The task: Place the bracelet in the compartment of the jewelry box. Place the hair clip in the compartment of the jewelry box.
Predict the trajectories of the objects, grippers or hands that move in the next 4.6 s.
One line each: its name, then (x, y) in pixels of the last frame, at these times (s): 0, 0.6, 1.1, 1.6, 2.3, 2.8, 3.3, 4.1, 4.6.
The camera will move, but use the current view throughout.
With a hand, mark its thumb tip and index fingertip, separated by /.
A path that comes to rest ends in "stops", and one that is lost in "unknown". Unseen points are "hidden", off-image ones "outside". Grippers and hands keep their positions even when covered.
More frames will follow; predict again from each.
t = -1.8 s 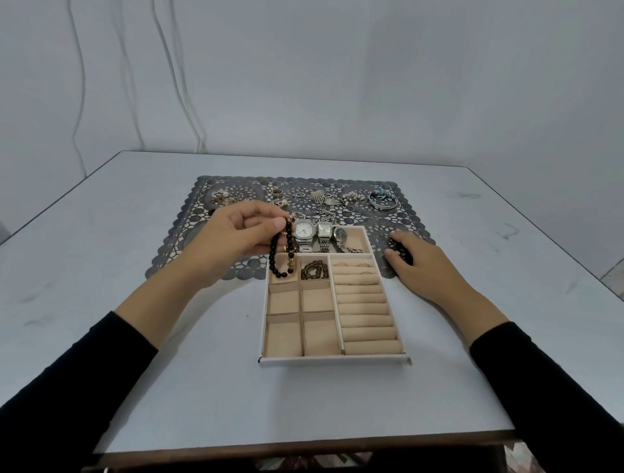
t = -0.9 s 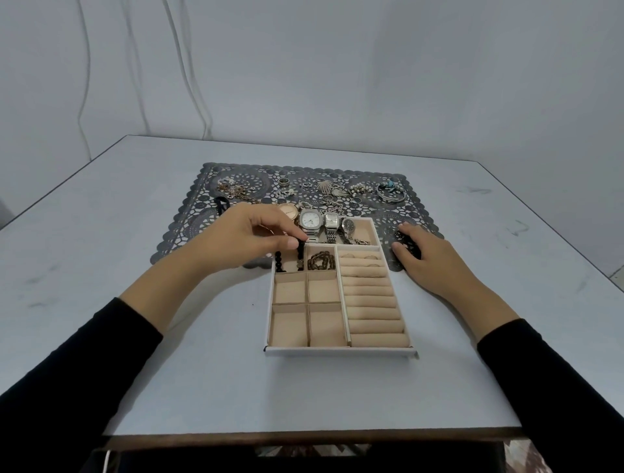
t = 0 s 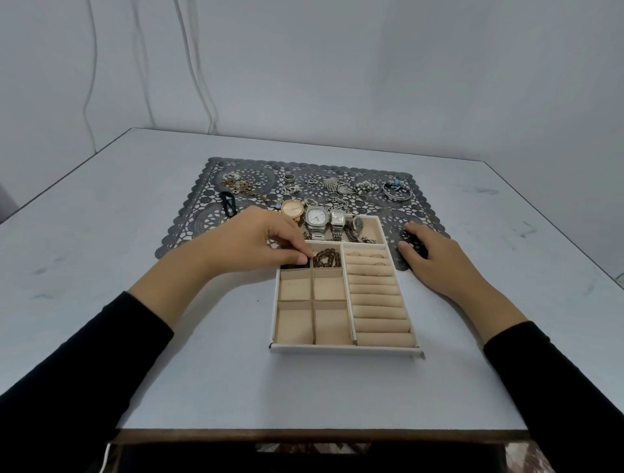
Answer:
silver shell-shaped clip: (331, 183) (331, 183) (331, 183) (334, 182) (332, 178) (333, 173) (316, 166) (271, 179) (272, 196)
silver shell-shaped clip: (344, 188) (344, 188) (344, 188) (343, 187) (344, 182) (346, 181) (358, 170) (346, 217) (328, 274)
left hand: (305, 261)/(315, 252) (277, 192)/(284, 189) (292, 176)/(298, 175) (328, 180)/(332, 172) (330, 182)/(332, 174) (327, 176)/(329, 168) (313, 162)/(315, 156) (262, 179)/(265, 167) (262, 196)/(265, 183)
right hand: (401, 242)/(404, 225) (392, 222)/(390, 209) (366, 190)/(360, 183) (342, 191)/(340, 186) (347, 180)/(344, 180) (350, 180)/(345, 177) (362, 172)/(362, 165) (355, 216)/(352, 205) (335, 266)/(327, 261)

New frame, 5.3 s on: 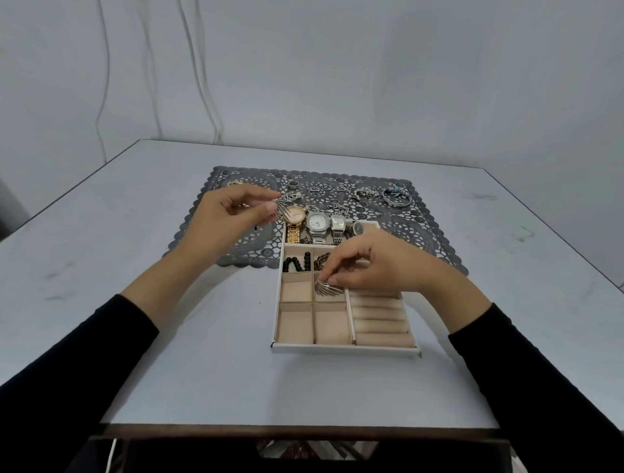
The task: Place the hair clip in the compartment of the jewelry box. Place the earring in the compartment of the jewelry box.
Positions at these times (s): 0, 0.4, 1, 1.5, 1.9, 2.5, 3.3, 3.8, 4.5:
silver shell-shaped clip: (286, 210) (290, 212) (297, 227) (301, 265) (298, 283) (294, 293) stops
left hand: (273, 206)/(277, 193) (275, 211)/(281, 198) (290, 221)/(295, 209) (300, 256)/(309, 250) (302, 277)/(311, 272) (304, 289)/(314, 279) (264, 204)/(271, 200) (296, 187)/(301, 181) (326, 188)/(331, 185)
right hand: (329, 279)/(319, 276) (329, 285)/(320, 279) (397, 231)/(391, 218) (390, 248)/(391, 229) (389, 247)/(392, 230) (389, 247)/(392, 230) (393, 217)/(393, 207) (355, 192)/(349, 187) (339, 191)/(333, 186)

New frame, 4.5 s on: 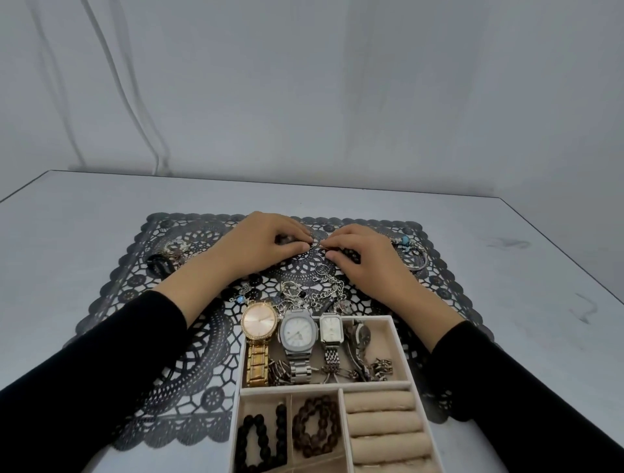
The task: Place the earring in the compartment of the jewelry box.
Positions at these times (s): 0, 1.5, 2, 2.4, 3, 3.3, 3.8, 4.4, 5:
thin metal ring: (323, 245) (332, 247) (368, 274) (388, 317) (414, 426) (415, 452) (411, 461) stops
thin metal ring: (313, 245) (308, 241) (274, 258) (266, 295) (343, 383) (355, 398) (351, 394) (355, 402) (366, 439)
left hand: (310, 246)/(316, 239) (307, 242)/(304, 237) (269, 267)/(264, 262) (258, 321)/(254, 308) (349, 432)/(341, 418) (371, 455)/(362, 438) (367, 445)/(360, 433) (374, 457)/(366, 438) outside
right hand: (328, 252)/(320, 242) (332, 251)/(339, 244) (377, 286)/(376, 273) (402, 335)/(401, 317) (447, 459)/(436, 442) outside outside (447, 439)/(431, 414) (441, 392)/(436, 345)

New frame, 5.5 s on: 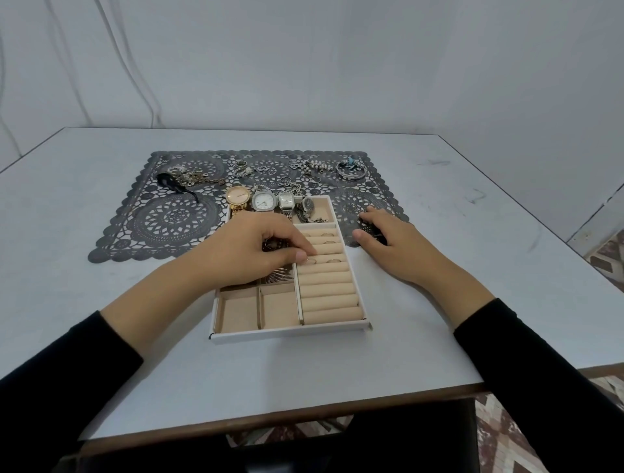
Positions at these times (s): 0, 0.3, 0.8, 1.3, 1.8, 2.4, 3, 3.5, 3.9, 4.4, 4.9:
thin metal ring: hidden hidden hidden hidden hidden hidden (311, 175) (312, 168) (327, 163) (347, 192) (338, 260)
thin metal ring: hidden hidden hidden hidden hidden hidden (287, 177) (280, 164) (255, 154) (265, 191) (292, 225)
left hand: (307, 254)/(316, 250) (311, 256)/(318, 250) (315, 258)/(319, 253) (314, 257)/(316, 253) (233, 165)/(244, 165) (273, 172)/(278, 168) (286, 178)/(291, 173) (278, 164)/(277, 162) (252, 152)/(248, 152) (263, 189)/(259, 185) (290, 223)/(285, 219)
right hand: (356, 229)/(359, 216) (355, 229)/(358, 216) (355, 229)/(358, 215) (355, 230)/(356, 216) (341, 199)/(334, 190) (314, 174)/(310, 169) (313, 177)/(310, 171) (316, 169)/(314, 162) (332, 167)/(329, 158) (352, 195)/(350, 186) (346, 254)/(340, 247)

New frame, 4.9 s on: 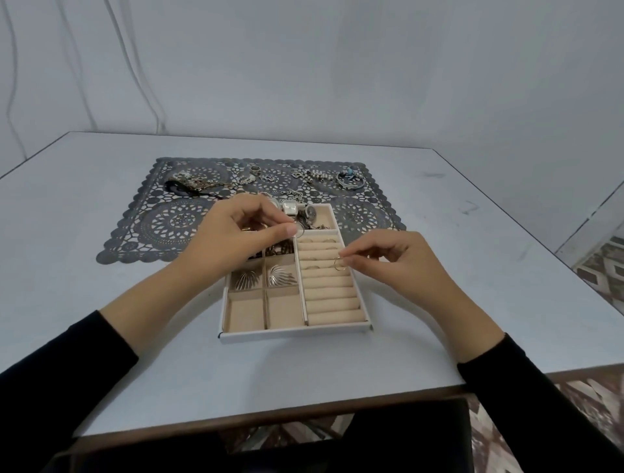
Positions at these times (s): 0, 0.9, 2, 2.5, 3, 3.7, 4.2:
thin metal ring: (297, 230) (306, 239) (314, 267) (317, 274) stops
left hand: (296, 228)/(291, 224) (303, 236)/(298, 230) (316, 264)/(312, 259) (319, 271)/(321, 267) (321, 271)/(320, 268) (312, 248)/(313, 246) (250, 166)/(259, 169)
right hand: (348, 259)/(343, 252) (340, 272)/(337, 266) (355, 234)/(356, 217) (355, 234)/(356, 217) (356, 234)/(355, 220) (357, 228)/(355, 219) (329, 190)/(322, 187)

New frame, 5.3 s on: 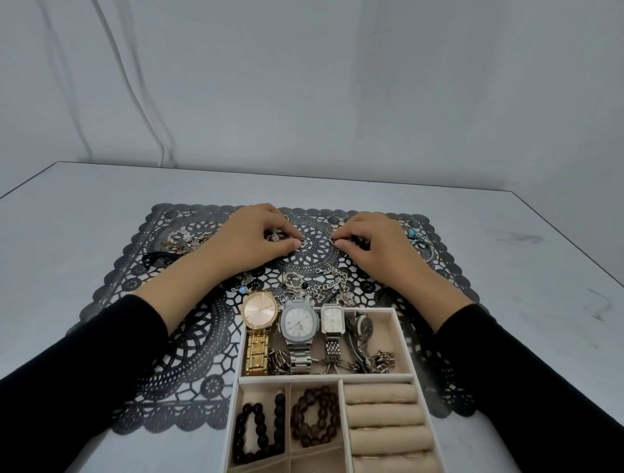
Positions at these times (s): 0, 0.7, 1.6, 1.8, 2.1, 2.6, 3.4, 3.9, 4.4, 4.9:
small silver earring: (332, 240) (331, 244) (336, 228) (338, 230) (347, 251) (353, 324) outside outside outside outside
small silver earring: (304, 242) (306, 242) (298, 218) (286, 219) (260, 244) (246, 308) (256, 377) (247, 376) (255, 384) (273, 436)
left hand: (302, 240)/(305, 236) (301, 239)/(302, 237) (293, 219)/(291, 215) (282, 222)/(279, 218) (254, 246)/(251, 240) (236, 312)/(235, 302) (247, 384)/(248, 368) (238, 388)/(240, 362) (245, 388)/(244, 376) (263, 440)/(264, 423)
right hand: (336, 240)/(331, 234) (339, 243)/(327, 238) (339, 226)/(338, 222) (343, 230)/(337, 223) (355, 254)/(348, 239) (367, 328)/(356, 304) outside outside (422, 353)/(413, 323) (431, 364)/(426, 317)

